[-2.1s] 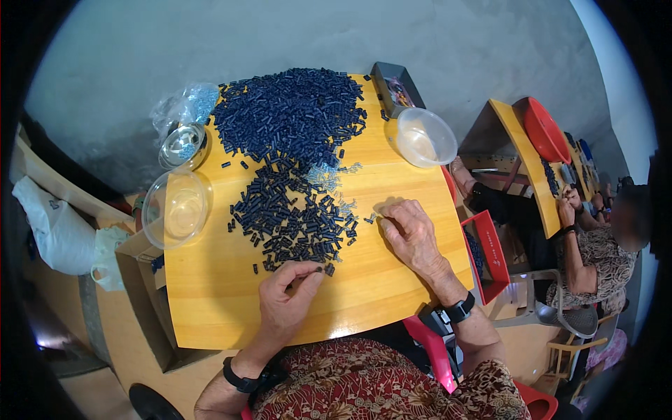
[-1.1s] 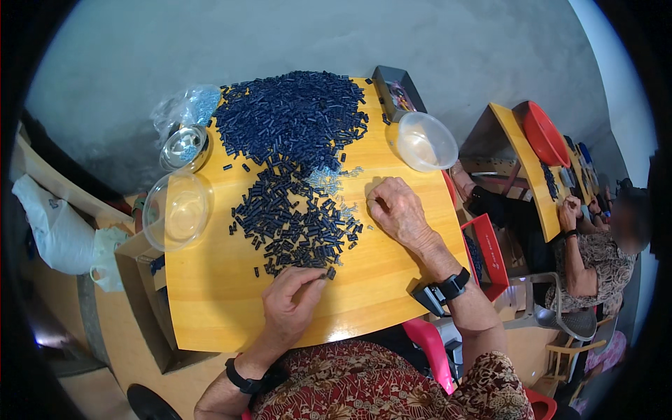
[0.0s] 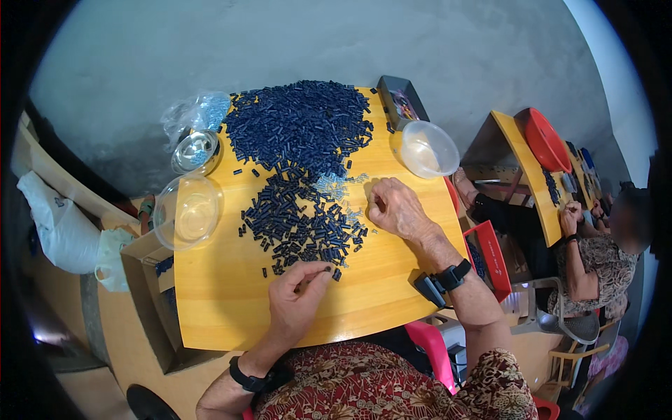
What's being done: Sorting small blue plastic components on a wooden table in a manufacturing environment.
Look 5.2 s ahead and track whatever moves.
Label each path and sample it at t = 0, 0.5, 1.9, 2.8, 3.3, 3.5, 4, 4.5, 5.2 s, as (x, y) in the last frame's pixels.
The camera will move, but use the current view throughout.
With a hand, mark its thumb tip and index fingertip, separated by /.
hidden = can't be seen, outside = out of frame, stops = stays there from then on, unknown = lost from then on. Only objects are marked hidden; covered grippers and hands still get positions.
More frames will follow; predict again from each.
dark blue plastic sleeve: (328, 269) (339, 248) (355, 264) (351, 261) (352, 265) (351, 262) (350, 263) (350, 264) (274, 257)
tiny light blue insert: (371, 203) (345, 247) (362, 261) hidden hidden hidden hidden hidden hidden
left hand: (324, 277)/(327, 268) (339, 257)/(338, 247) (348, 270)/(350, 260) (347, 267)/(351, 259) (348, 269)/(354, 263) (347, 266)/(350, 263) (347, 269)/(349, 264) (347, 270)/(348, 265) (276, 264)/(274, 257)
right hand: (374, 202)/(379, 201) (354, 253)/(356, 250) (370, 265)/(371, 257) (359, 274)/(360, 255) (356, 274)/(358, 261) (356, 271)/(358, 259) (353, 274)/(357, 262) (354, 273)/(355, 262) (375, 252)/(376, 245)

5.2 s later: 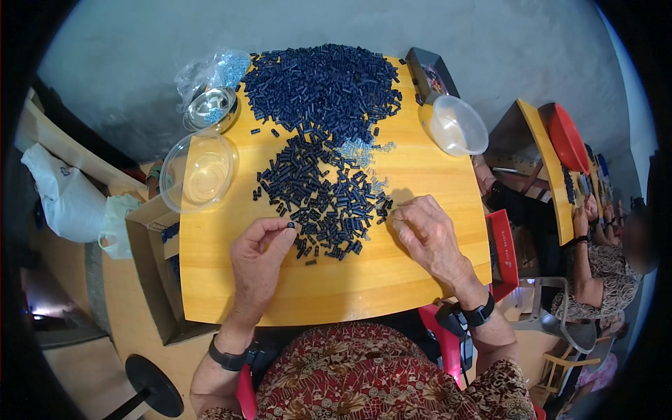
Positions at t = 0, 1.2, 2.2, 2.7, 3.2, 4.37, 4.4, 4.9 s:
dark blue plastic sleeve: (291, 225) (300, 228) (360, 227) (368, 225) (383, 239) stops
small black plastic plug: hidden (363, 232) (370, 237) (378, 231) (395, 228) (393, 234) stops
left hand: (292, 232)/(291, 224) (300, 236)/(299, 228) (359, 236)/(357, 223) (367, 234)/(363, 221) (378, 249)/(379, 237) stops
right hand: (398, 227)/(401, 219) (374, 236)/(372, 231) (373, 245)/(373, 231) (382, 242)/(382, 229) (400, 232)/(403, 227) (400, 240)/(404, 233) stops

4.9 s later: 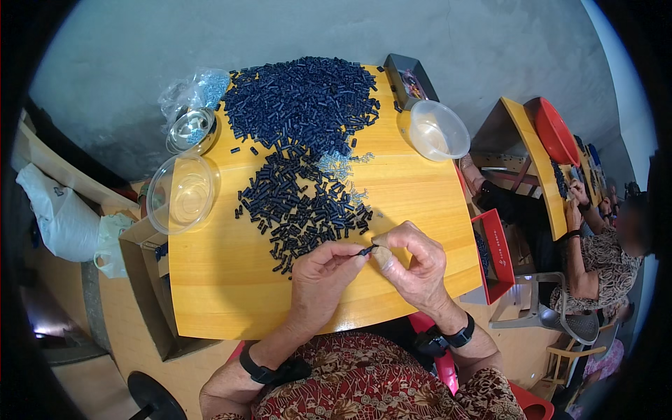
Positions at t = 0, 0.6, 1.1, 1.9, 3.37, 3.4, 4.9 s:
small black plastic plug: (371, 248) (370, 251) (362, 260) hidden hidden hidden hidden
left hand: (361, 261)/(363, 251) (360, 263)/(361, 252) (353, 266)/(354, 255) (358, 260)/(362, 254) (356, 258)/(362, 256) (355, 258)/(362, 256) (347, 247)/(346, 237)
right hand: (379, 254)/(381, 249) (377, 257)/(380, 249) (368, 267)/(372, 265) (365, 268)/(367, 248) (366, 264)/(374, 250) (366, 264)/(375, 250) (359, 264)/(378, 255)

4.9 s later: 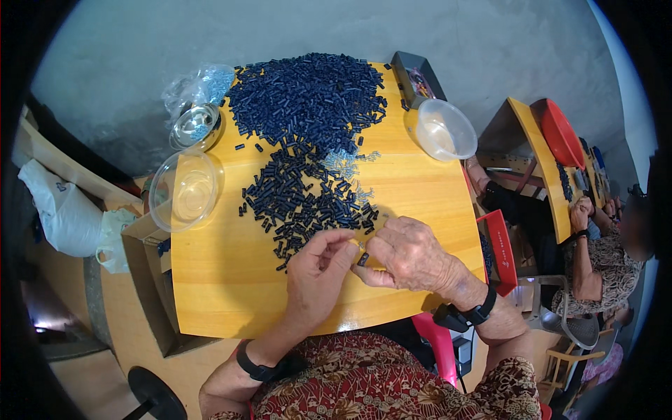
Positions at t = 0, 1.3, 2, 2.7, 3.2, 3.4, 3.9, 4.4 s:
left hand: (352, 247)/(351, 237) (329, 228)/(350, 227) (325, 265)/(332, 260) (130, 276)/(125, 266) (251, 239)/(256, 230) (270, 236)/(275, 227) (331, 251)/(335, 243) (341, 260)/(342, 253)
right hand: (364, 265)/(383, 255) (350, 270)/(359, 254) (333, 280)/(333, 248) (376, 246)/(376, 233) (354, 267)/(352, 251) (357, 263)/(357, 255) (350, 265)/(350, 256) (357, 271)/(360, 254)

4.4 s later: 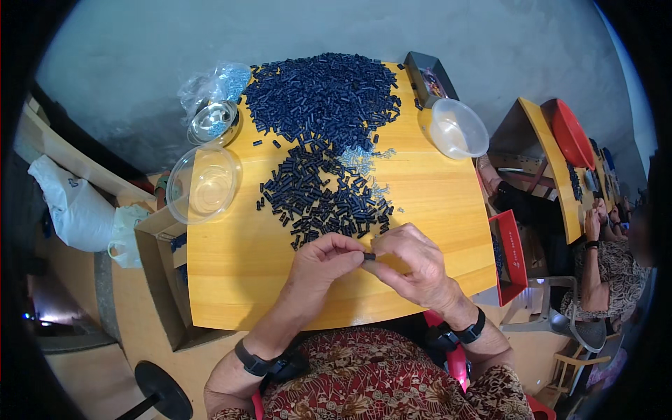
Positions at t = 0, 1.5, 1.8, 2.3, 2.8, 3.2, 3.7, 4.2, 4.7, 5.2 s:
dark blue plastic sleeve: (369, 256) hidden (363, 269) (362, 264) (363, 270) (355, 263) (344, 253) (323, 242) (318, 236) (315, 238)
left hand: (358, 255)/(359, 247) (357, 268)/(358, 262) (359, 274)/(360, 266) (362, 269)/(362, 247) (362, 275)/(359, 243) (365, 280)/(365, 251) (339, 258)/(340, 252) (319, 249)/(319, 239) (316, 244)/(315, 235) (315, 244)/(312, 235)
right hand: (373, 265)/(377, 248) (373, 274)/(370, 266) (375, 273)/(372, 266) (370, 276)/(374, 264) (373, 282)/(369, 263) (372, 286)/(371, 269) (388, 260)/(393, 244) (402, 233)/(402, 225) (389, 254)/(387, 245) (416, 213)/(417, 207)

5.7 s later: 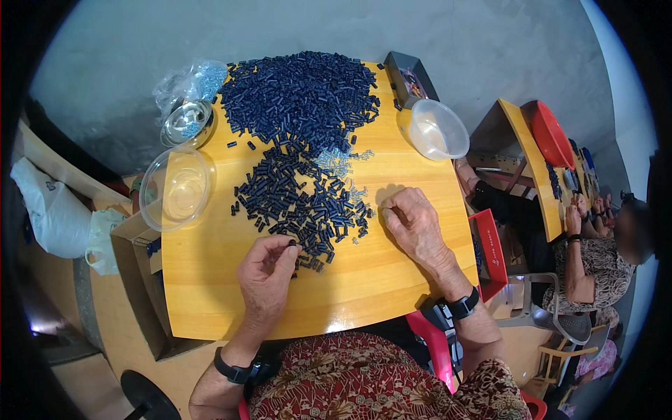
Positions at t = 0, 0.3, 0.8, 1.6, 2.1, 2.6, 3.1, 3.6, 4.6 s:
dark blue plastic sleeve: (292, 243) (292, 244) (295, 242) (311, 248) (322, 253) (325, 259) (328, 262) (325, 258) (326, 256)
tiny light blue insert: hidden hidden (366, 189) (356, 218) (326, 251) hidden hidden hidden hidden
left hand: (293, 250)/(290, 240) (293, 250)/(289, 241) (295, 248)/(292, 240) (310, 256)/(308, 246) (317, 260)/(317, 250) (321, 264)/(320, 255) stops
right hand: (388, 213)/(391, 209) (373, 191)/(370, 182) (372, 195)/(375, 191) (367, 224)/(366, 221) (336, 256)/(329, 249) (336, 259)/(334, 255) (338, 261)/(335, 253) (330, 264)/(329, 255) (331, 256)/(331, 248)

